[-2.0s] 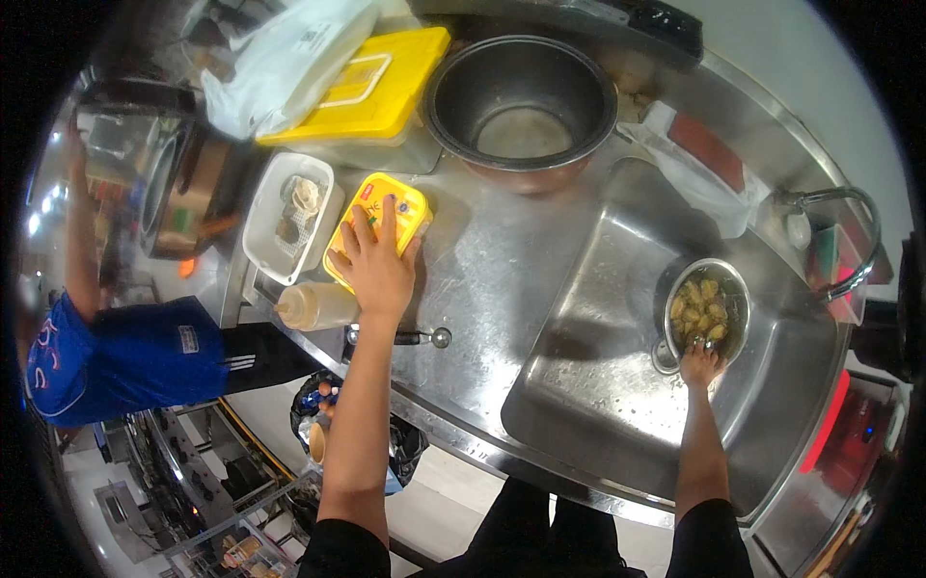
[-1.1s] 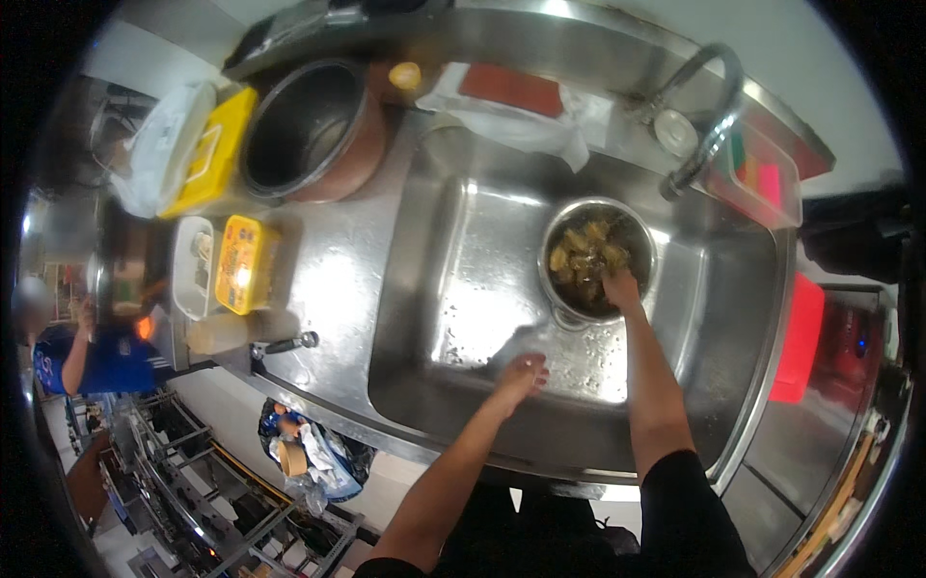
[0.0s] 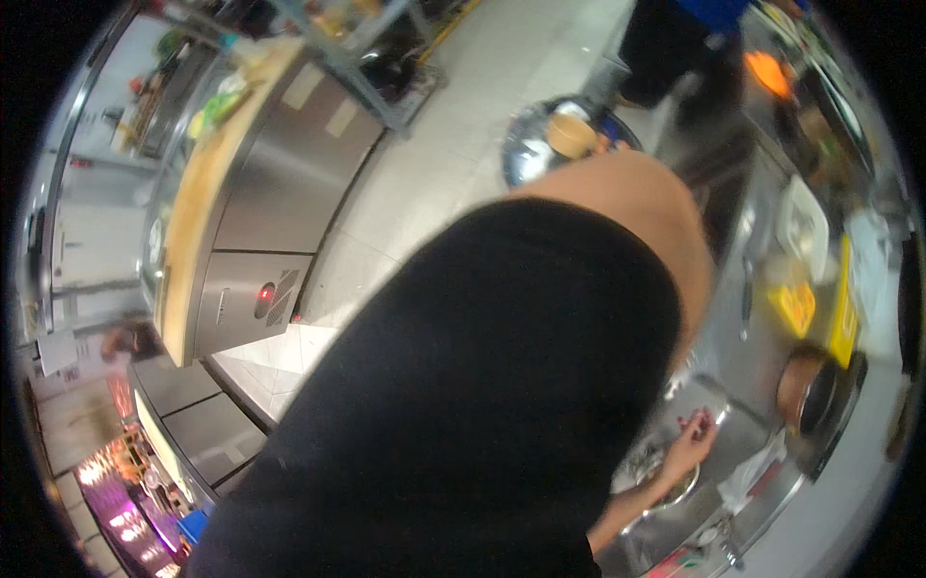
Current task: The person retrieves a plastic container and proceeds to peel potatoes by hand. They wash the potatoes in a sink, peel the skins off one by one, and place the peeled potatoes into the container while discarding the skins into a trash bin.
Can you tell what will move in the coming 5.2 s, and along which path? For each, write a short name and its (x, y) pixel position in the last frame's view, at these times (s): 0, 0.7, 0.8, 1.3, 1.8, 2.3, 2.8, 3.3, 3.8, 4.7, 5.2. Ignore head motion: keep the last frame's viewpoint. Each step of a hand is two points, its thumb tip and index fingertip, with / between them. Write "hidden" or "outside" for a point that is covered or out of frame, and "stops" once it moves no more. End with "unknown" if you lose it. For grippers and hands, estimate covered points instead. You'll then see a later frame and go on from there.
left hand: (599, 388)/(618, 380) (319, 213)/(315, 222) (332, 178)/(330, 180) outside/(440, 0) outside outside outside outside outside outside unknown
right hand: (700, 415)/(706, 409) (530, 295)/(527, 303) (525, 276)/(524, 284) outside (626, 58)/(627, 67) outside outside outside outside outside outside

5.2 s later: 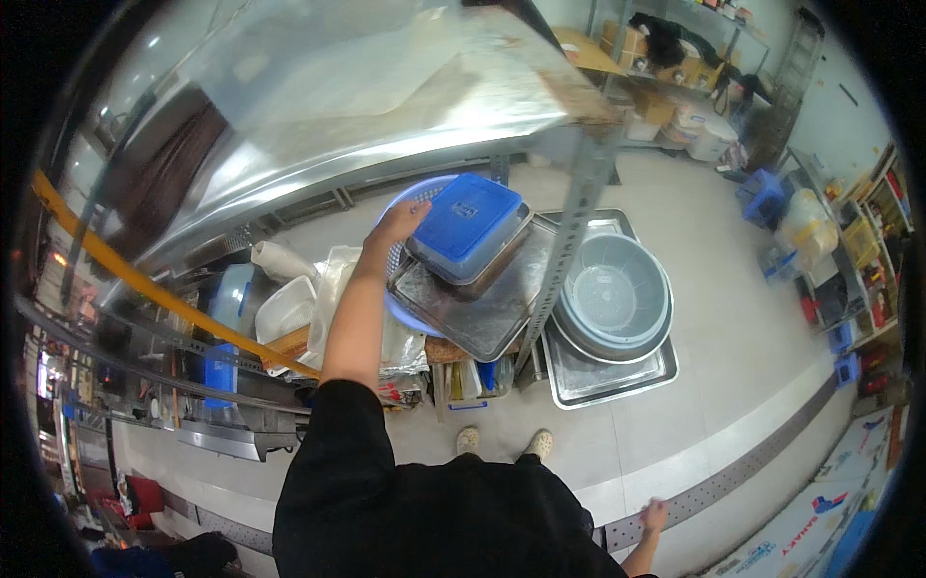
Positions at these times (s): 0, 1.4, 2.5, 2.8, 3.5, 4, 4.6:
blue plastic lid: (464, 218) outside (126, 498) (120, 480) (103, 458) stops
clear plastic container: (466, 241) outside (137, 551) (125, 506) (111, 456) (118, 456) (108, 452)
left hand: (428, 204)/(417, 208) outside (135, 564)/(139, 568) (117, 523)/(120, 507) (110, 469)/(111, 465) (109, 466)/(112, 464) (98, 458)/(102, 461)
right hand: (655, 498)/(650, 502) outside/(282, 565) (131, 475)/(134, 477) (124, 465)/(126, 462) (98, 447)/(92, 441) (97, 444)/(92, 439) (86, 421)/(81, 416)

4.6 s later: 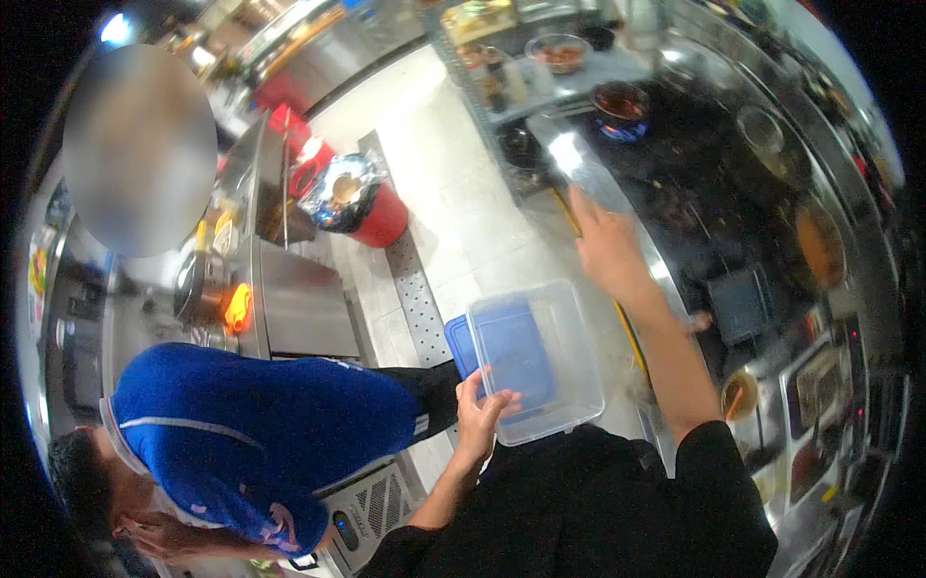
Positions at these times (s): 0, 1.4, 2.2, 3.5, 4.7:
blue plastic lid: (499, 357) (346, 99) (350, 30) outside hidden
clear plastic container: (535, 361) (355, 92) (349, 31) outside hidden
left hand: (504, 392)/(491, 371) (337, 99)/(345, 104) (335, 33)/(344, 34) outside (355, 45)/(355, 52)
right hand: (577, 232)/(578, 193) (371, 43)/(376, 43) (363, 25)/(363, 26) outside (382, 32)/(384, 33)

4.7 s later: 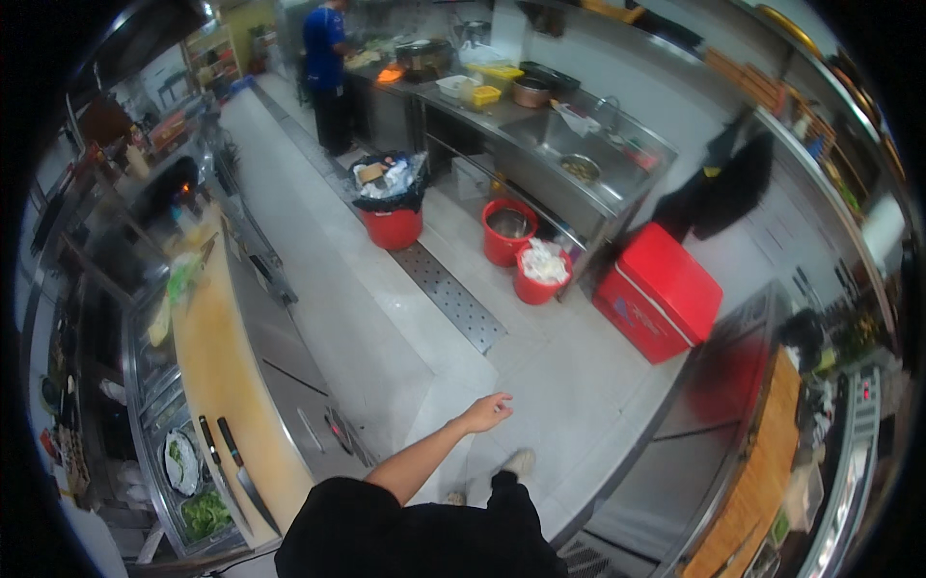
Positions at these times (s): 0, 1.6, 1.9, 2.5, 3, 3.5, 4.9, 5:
clear lid with blue clips: hidden hidden (177, 125) (177, 125) (177, 125) (177, 125) (213, 86) (213, 86)
left hand: (509, 414)/(506, 399) (282, 192)/(280, 200) (264, 167)/(264, 174) (239, 121)/(238, 124) (213, 107)/(211, 108) (185, 125)/(184, 130) (223, 78)/(225, 79) (223, 77)/(225, 78)
right hand: (554, 565)/(554, 565) (314, 133)/(316, 136) (294, 126)/(297, 129) (285, 110)/(289, 111) (276, 103)/(280, 104) (272, 89)/(275, 90) (190, 120)/(189, 122) (189, 120)/(188, 122)

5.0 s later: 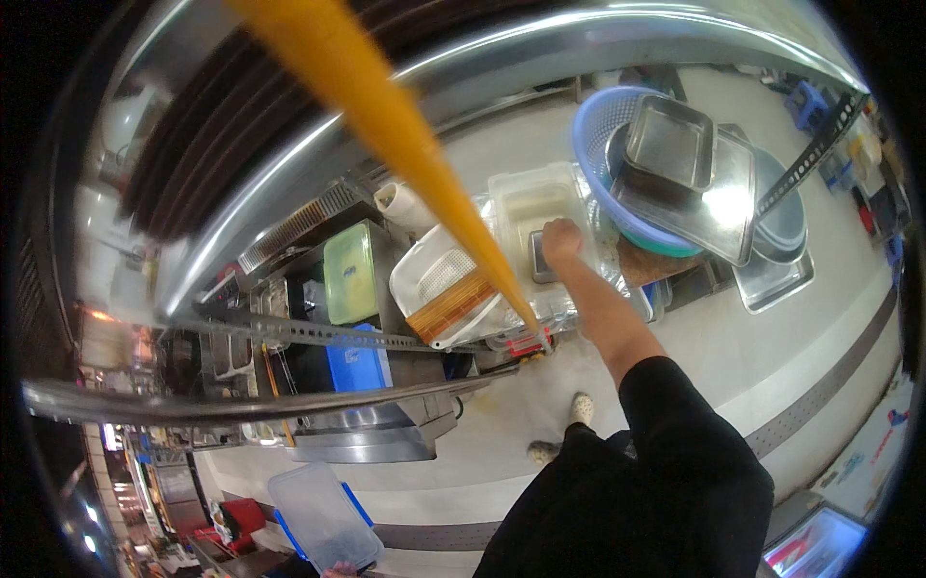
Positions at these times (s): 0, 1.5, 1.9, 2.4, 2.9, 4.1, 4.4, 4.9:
clear lid with blue clips: (324, 517) outside (380, 573) (398, 573) (422, 552) outside outside (244, 538)
large clear plastic container: (541, 236) (533, 250) (524, 259) (530, 273) (703, 243) (240, 574) (246, 548) (209, 507)
small steel tray: (547, 256) (546, 260) (533, 252) (543, 277) (543, 277) hidden hidden hidden
left hand: (317, 573)/(319, 572) outside outside outside outside outside outside (254, 547)/(259, 548)
right hand: (549, 237)/(555, 229) (509, 189)/(507, 184) (510, 221)/(498, 218) (538, 196)/(520, 187) (776, 181)/(761, 147) (263, 545)/(248, 525) (251, 518)/(253, 506) (217, 487)/(224, 481)

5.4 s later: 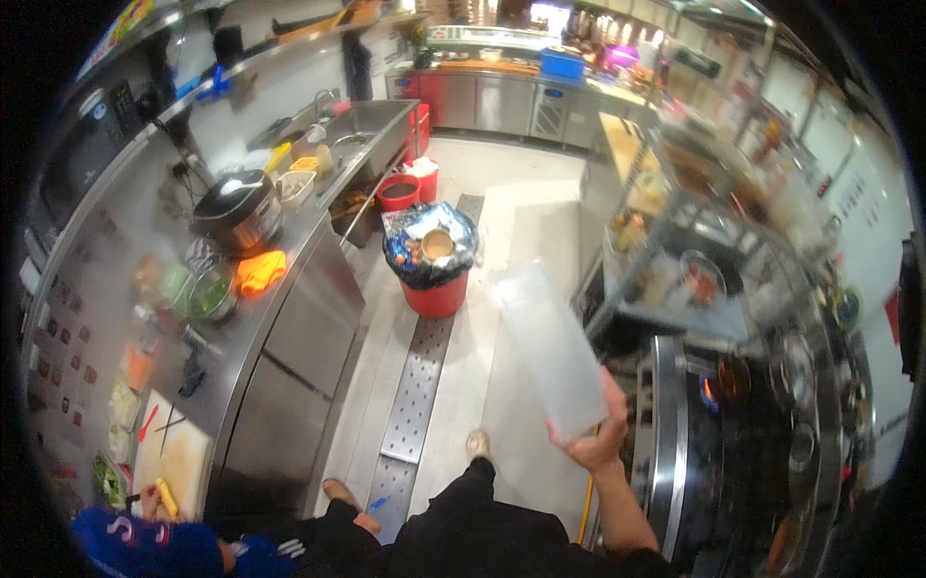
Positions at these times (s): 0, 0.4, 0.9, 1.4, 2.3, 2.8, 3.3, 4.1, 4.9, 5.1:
steel bowl of potatoes: (349, 143) (349, 143) (349, 143) (349, 143) (349, 143) (349, 143) (358, 157) (367, 157) (363, 142) (363, 142)
clear lid with blue clips: (375, 507) (441, 247) (455, 176) (431, 125) (336, 147) stops
large clear plastic container: (550, 350) (579, 185) (504, 117) (437, 100) (340, 137) (330, 148) stops
left hand: (380, 515)/(376, 515) (427, 263)/(424, 263) (456, 188)/(453, 189) (436, 133)/(430, 136) (347, 153)/(343, 159) (349, 154)/(346, 156) (406, 131)/(401, 134) (458, 156)/(461, 163) (436, 241)/(438, 245) (430, 232)/(433, 234)
right hand: (561, 417)/(608, 387) (586, 237)/(613, 216) (535, 133)/(535, 143) (463, 109)/(462, 115) (360, 137)/(357, 141) (351, 143)/(352, 149) (369, 163)/(367, 163) (373, 174)/(370, 177) (367, 153)/(360, 154) (367, 157)/(359, 157)

